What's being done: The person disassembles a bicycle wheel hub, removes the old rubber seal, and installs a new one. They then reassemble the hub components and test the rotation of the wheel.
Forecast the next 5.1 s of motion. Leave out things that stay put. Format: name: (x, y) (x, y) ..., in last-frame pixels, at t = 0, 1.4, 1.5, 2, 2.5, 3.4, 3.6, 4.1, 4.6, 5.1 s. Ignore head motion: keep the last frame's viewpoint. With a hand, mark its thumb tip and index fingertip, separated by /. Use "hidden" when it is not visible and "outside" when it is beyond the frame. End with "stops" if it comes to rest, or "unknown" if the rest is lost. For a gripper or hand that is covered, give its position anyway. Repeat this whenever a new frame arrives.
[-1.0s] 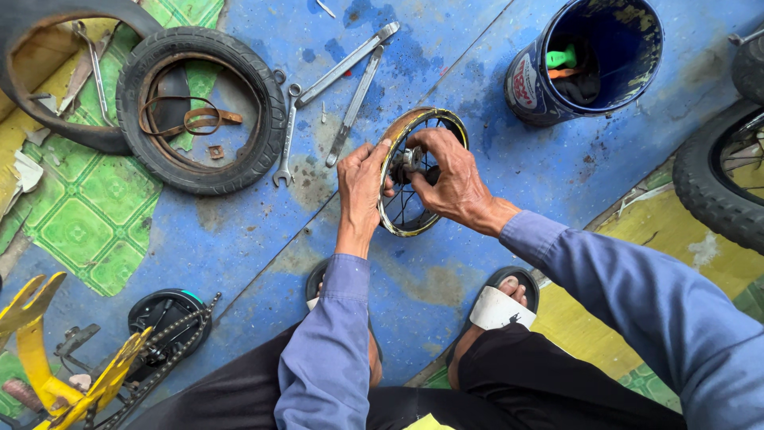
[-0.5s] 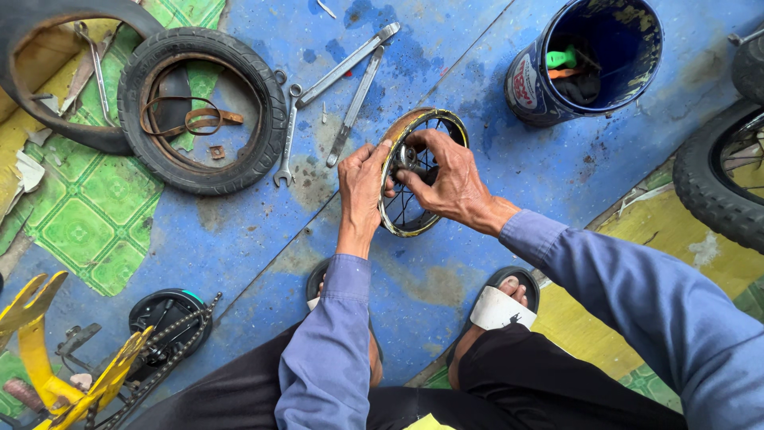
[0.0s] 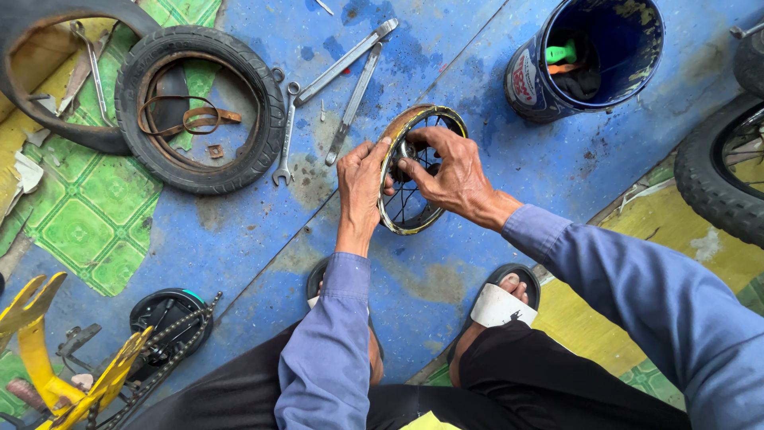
small spoked bicycle wheel: (420, 168) (420, 171) (420, 170) (422, 170) (422, 173) (434, 173) (429, 176) (440, 177) stops
left hand: (385, 139)/(389, 159) (386, 140)/(389, 155) (387, 139)/(389, 155) (388, 140)/(393, 154) (384, 144)/(390, 156) (414, 159)/(415, 176) (401, 153)/(405, 179) (408, 150)/(403, 180) (405, 145)/(403, 175) (402, 146)/(399, 173)
right hand: (404, 162)/(411, 139) (412, 159)/(414, 149) (410, 160)/(413, 151) (407, 162)/(410, 155) (403, 168)/(412, 134) (430, 179)/(436, 146) (419, 178)/(426, 147) (436, 183)/(443, 149) (433, 179)/(439, 143) (429, 176)/(426, 152)

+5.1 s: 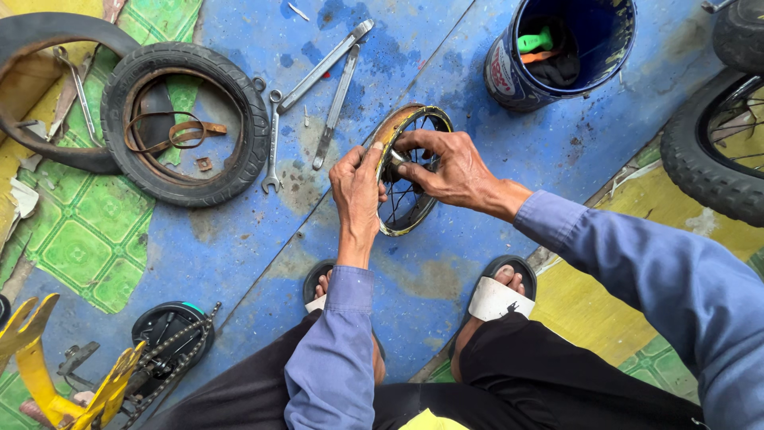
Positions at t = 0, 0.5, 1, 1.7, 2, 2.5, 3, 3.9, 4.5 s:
left hand: (375, 143)/(375, 170) (373, 145)/(376, 169) (368, 145)/(372, 165) (367, 144)/(373, 160) (368, 144)/(374, 161) (359, 149)/(367, 158) (355, 150)/(360, 157) (357, 151)/(364, 155) (361, 150)/(367, 156)
right hand: (404, 171)/(399, 147) (388, 173)/(396, 136) (381, 168)/(395, 131) (391, 164)/(393, 150) (397, 168)/(392, 152) (399, 157)/(393, 140) (388, 149)/(384, 132) (386, 155)/(388, 146) (386, 149)/(383, 140)

